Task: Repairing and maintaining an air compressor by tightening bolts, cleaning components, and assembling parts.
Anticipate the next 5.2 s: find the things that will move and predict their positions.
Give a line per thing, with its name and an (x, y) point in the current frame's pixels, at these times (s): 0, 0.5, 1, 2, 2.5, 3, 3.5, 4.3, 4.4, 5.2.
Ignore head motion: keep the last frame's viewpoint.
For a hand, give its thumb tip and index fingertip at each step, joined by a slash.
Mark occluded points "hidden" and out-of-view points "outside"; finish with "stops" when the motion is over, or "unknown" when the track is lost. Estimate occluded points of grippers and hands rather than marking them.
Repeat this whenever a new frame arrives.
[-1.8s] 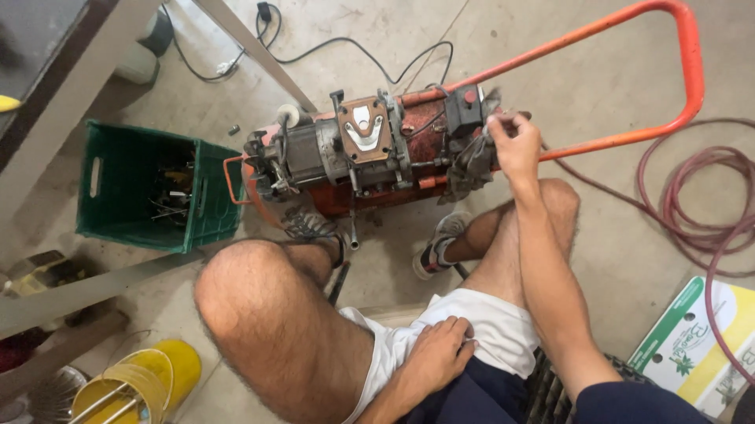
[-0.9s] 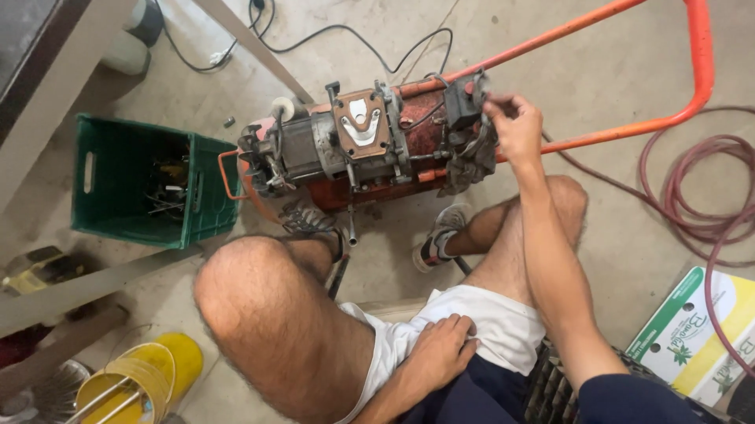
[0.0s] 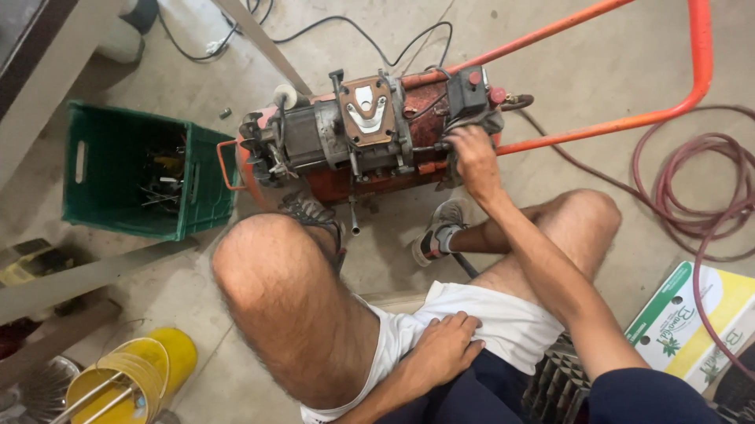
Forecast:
dirty grey rag: (467, 127) (471, 129) (464, 135) (450, 165) (443, 162) (442, 161) (442, 163) (452, 159) stops
right hand: (457, 150)/(448, 136) (471, 136)/(463, 128) (441, 165)/(435, 156) (468, 150)/(475, 142) (462, 140)/(473, 143) (461, 139)/(471, 139) (457, 139)/(465, 138) (476, 135)/(483, 135) (475, 135)/(482, 133) (469, 145)/(458, 120)

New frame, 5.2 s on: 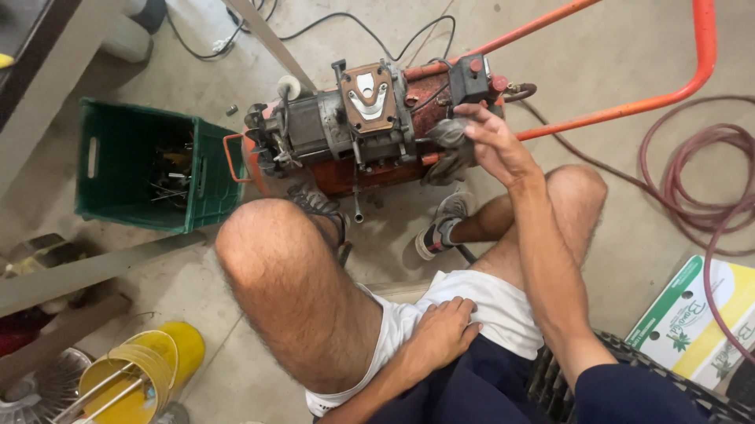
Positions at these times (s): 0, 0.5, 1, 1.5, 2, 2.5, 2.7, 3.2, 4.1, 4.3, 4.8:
dirty grey rag: (452, 146) (489, 124) (471, 125) (477, 120) (430, 134) (411, 132) (411, 134) (410, 132) (437, 163) (429, 156) (434, 139)
left hand: (477, 325)/(469, 312) (475, 323)/(467, 312) (475, 324)/(467, 313) (475, 324)/(466, 312) (471, 324)/(463, 312) (467, 320)/(455, 311) stops
right hand: (469, 133)/(458, 109) (522, 112)/(501, 87) (506, 112)/(502, 93) (498, 108)/(515, 102) (413, 129)/(415, 118) (401, 134)/(407, 124) (402, 138)/(409, 129) (400, 134)/(407, 129) (423, 123)/(421, 106) (412, 110)/(413, 101) (463, 82)/(473, 82)

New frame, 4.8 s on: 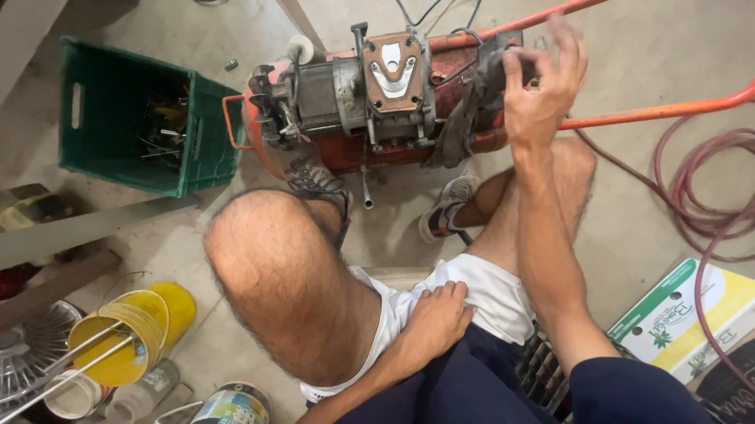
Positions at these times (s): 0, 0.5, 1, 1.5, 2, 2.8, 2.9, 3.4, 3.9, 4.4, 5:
dirty grey rag: (462, 118) (483, 124) (476, 113) (458, 150) (425, 219) (435, 233) (434, 225) (419, 248) (458, 217) (448, 93) (456, 118)
left hand: (471, 307)/(460, 299) (474, 311)/(462, 300) (473, 311)/(462, 300) (469, 270)/(458, 253) (443, 253)/(434, 248) (452, 268)/(428, 248) (450, 264)/(429, 250) (436, 275)/(444, 270) (472, 281)/(471, 256) (471, 289)/(475, 270) (473, 290)/(476, 273)
right hand: (504, 55)/(515, 56) (519, 93)/(501, 94) (493, 80)/(488, 59) (457, 159)/(449, 135) (451, 222)/(444, 181) (446, 253)/(449, 247) (445, 257)/(451, 244) (458, 284)/(453, 268) (462, 220)/(455, 198) (460, 109)/(451, 90) (455, 106)/(441, 92)

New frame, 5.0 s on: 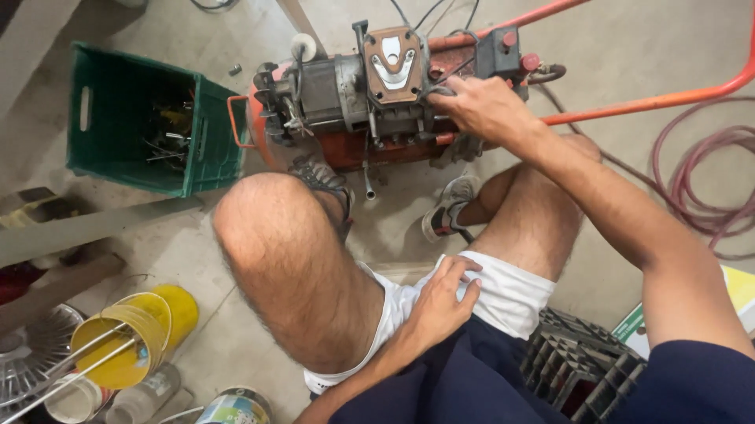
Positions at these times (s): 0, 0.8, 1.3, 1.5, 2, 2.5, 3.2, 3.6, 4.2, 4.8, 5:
dirty grey rag: (453, 118) (475, 104) (433, 110) (434, 111) (474, 103) (475, 151) (431, 244) stops
left hand: (475, 285)/(478, 268) (476, 286)/(479, 270) (478, 287)/(481, 275) (480, 287)/(482, 275) (475, 284)/(477, 269) (475, 275)/(464, 250) (441, 252)/(444, 253) (443, 256)/(448, 252) stops
right hand: (452, 106)/(438, 93) (481, 90)/(476, 66) (436, 120)/(431, 101) (437, 119)/(428, 101) (475, 95)/(465, 80) (490, 160)/(473, 149) (421, 137)/(429, 102) (416, 119)/(428, 93) (491, 89)/(481, 81) (492, 88)/(481, 92) (490, 91)/(479, 92)

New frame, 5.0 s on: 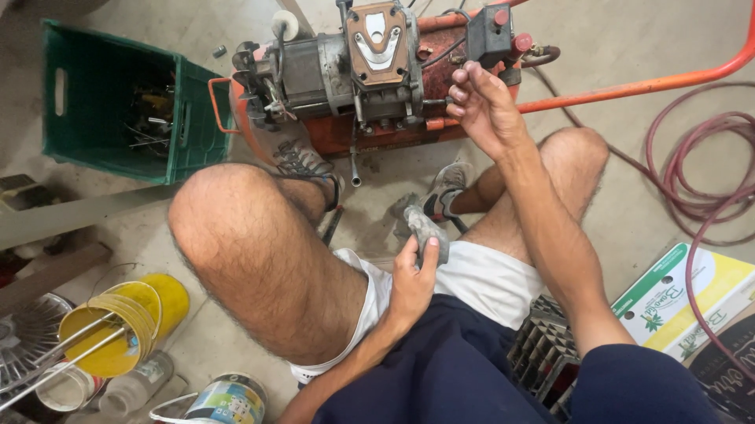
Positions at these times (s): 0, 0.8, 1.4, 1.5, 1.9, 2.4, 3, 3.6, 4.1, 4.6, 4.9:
dirty grey rag: (421, 226) (426, 227) (471, 194) (447, 163) (427, 119) (419, 125) stops
left hand: (434, 244)/(439, 242) (430, 241)/(441, 251) (443, 246)/(452, 243) (446, 250)/(454, 245) (445, 251)/(452, 248) stops
right hand: (479, 69)/(468, 71) (442, 154)/(426, 155) (513, 159)/(517, 155) (500, 127)/(500, 118) (428, 84)/(427, 69) (421, 77)/(423, 61) (412, 81)/(418, 76) stops

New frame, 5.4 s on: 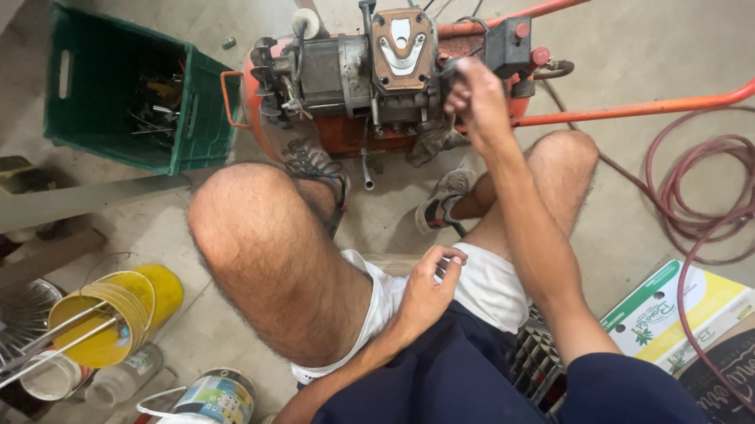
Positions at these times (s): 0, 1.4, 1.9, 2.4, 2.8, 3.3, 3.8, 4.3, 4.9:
dirty grey rag: (436, 132) (429, 132) (418, 162) (418, 162) (418, 162) (431, 162) (414, 165) (477, 185) (409, 129)
left hand: (457, 264)/(463, 261) (455, 265)/(461, 261) (455, 264)/(461, 260) (457, 268)/(463, 266) (451, 267)/(453, 265) (448, 267)/(450, 267) (468, 274)/(471, 272) (483, 277)/(488, 274) (445, 266)/(451, 261)
right hand: (461, 67)/(451, 72) (458, 76)/(459, 70) (472, 87)/(472, 93) (434, 192)/(440, 185) (425, 193)/(418, 193) (421, 188)/(415, 193) (406, 196)/(409, 190) (490, 145)/(480, 139) (437, 100)/(437, 90)

